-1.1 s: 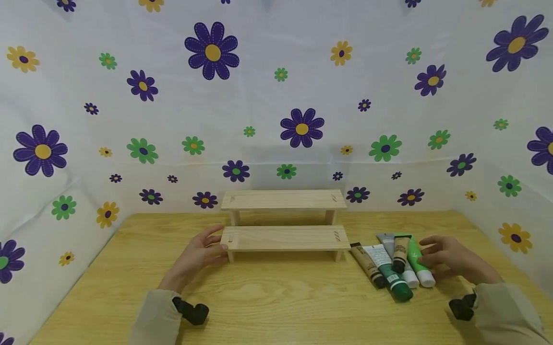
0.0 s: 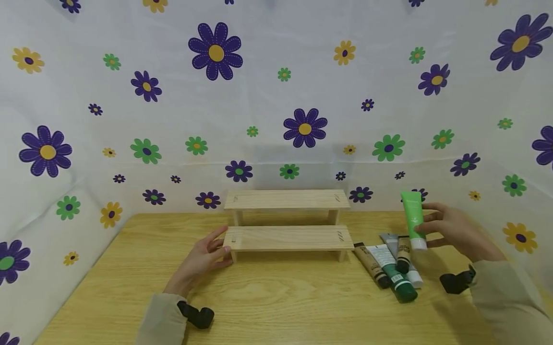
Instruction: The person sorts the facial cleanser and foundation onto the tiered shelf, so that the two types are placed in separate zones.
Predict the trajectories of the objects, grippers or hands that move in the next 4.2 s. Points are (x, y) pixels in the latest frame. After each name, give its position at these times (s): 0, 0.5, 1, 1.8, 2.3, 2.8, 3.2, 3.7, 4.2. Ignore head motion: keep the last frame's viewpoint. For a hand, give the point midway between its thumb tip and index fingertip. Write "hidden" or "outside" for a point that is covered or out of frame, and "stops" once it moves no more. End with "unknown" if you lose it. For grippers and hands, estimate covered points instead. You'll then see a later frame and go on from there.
light green cleanser tube: (415, 219) (387, 198) (361, 189) (312, 177) (288, 175) (262, 172) (247, 173) stops
right hand: (415, 215) (387, 195) (361, 189) (314, 178) (290, 176) (263, 176) (253, 177) (281, 179) (316, 178)

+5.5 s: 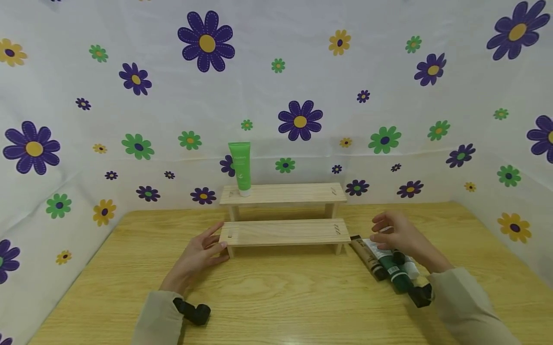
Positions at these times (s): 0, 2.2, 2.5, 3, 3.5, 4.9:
gray cleanser tube: (407, 265) (407, 265) (407, 265) (401, 248) (402, 244) (376, 193)
right hand: (369, 226) (401, 239) (397, 240) (394, 239) (395, 235) (370, 188)

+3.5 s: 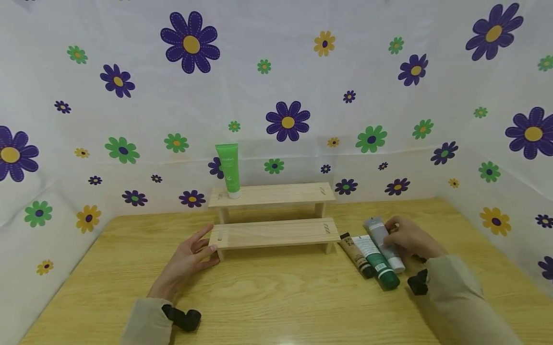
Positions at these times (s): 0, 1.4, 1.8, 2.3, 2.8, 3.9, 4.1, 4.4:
gray cleanser tube: (384, 243) (356, 193) (344, 187) (327, 180) (316, 176) (288, 169) (284, 168) (276, 169)
right hand: (383, 232) (358, 187) (346, 180) (331, 174) (320, 172) (294, 167) (289, 166) (283, 168)

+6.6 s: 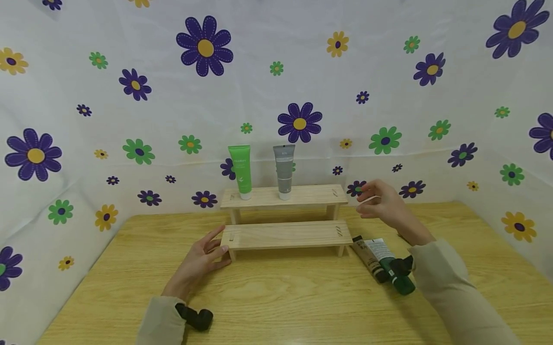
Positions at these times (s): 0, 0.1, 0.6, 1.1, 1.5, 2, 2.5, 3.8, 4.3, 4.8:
white and dark green cleanser tube: (388, 265) (388, 265) (388, 265) (388, 265) (388, 265) (388, 265) (388, 265) (383, 227) (375, 216) (366, 202)
right hand: (357, 198) (360, 201) (369, 217) (375, 231) (382, 237) (389, 249) (387, 261) (383, 226) (375, 214) (366, 201)

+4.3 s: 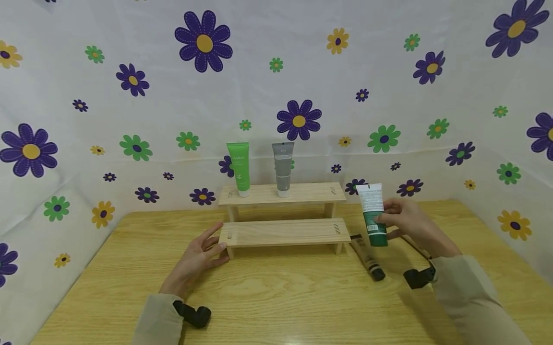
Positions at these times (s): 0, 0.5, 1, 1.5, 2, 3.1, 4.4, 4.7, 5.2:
white and dark green cleanser tube: (373, 215) (364, 200) (357, 188) (350, 182) (344, 175) (326, 170) stops
right hand: (373, 212) (365, 199) (357, 188) (351, 183) (346, 176) (330, 171) (363, 200) (367, 213) (372, 227)

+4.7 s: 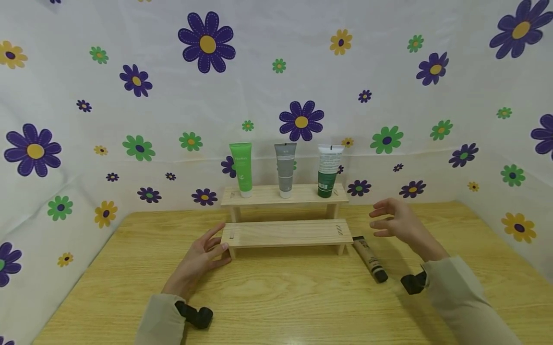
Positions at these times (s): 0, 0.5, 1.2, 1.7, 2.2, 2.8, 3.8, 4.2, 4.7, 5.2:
beige foundation tube with black cap: (370, 259) (370, 259) (370, 259) (369, 258) (369, 250) (368, 224) (328, 214) (312, 212) (289, 217) (275, 219)
right hand: (369, 215) (374, 228) (373, 240) (367, 247) (369, 241) (366, 218) (328, 209) (314, 207) (293, 212) (280, 218)

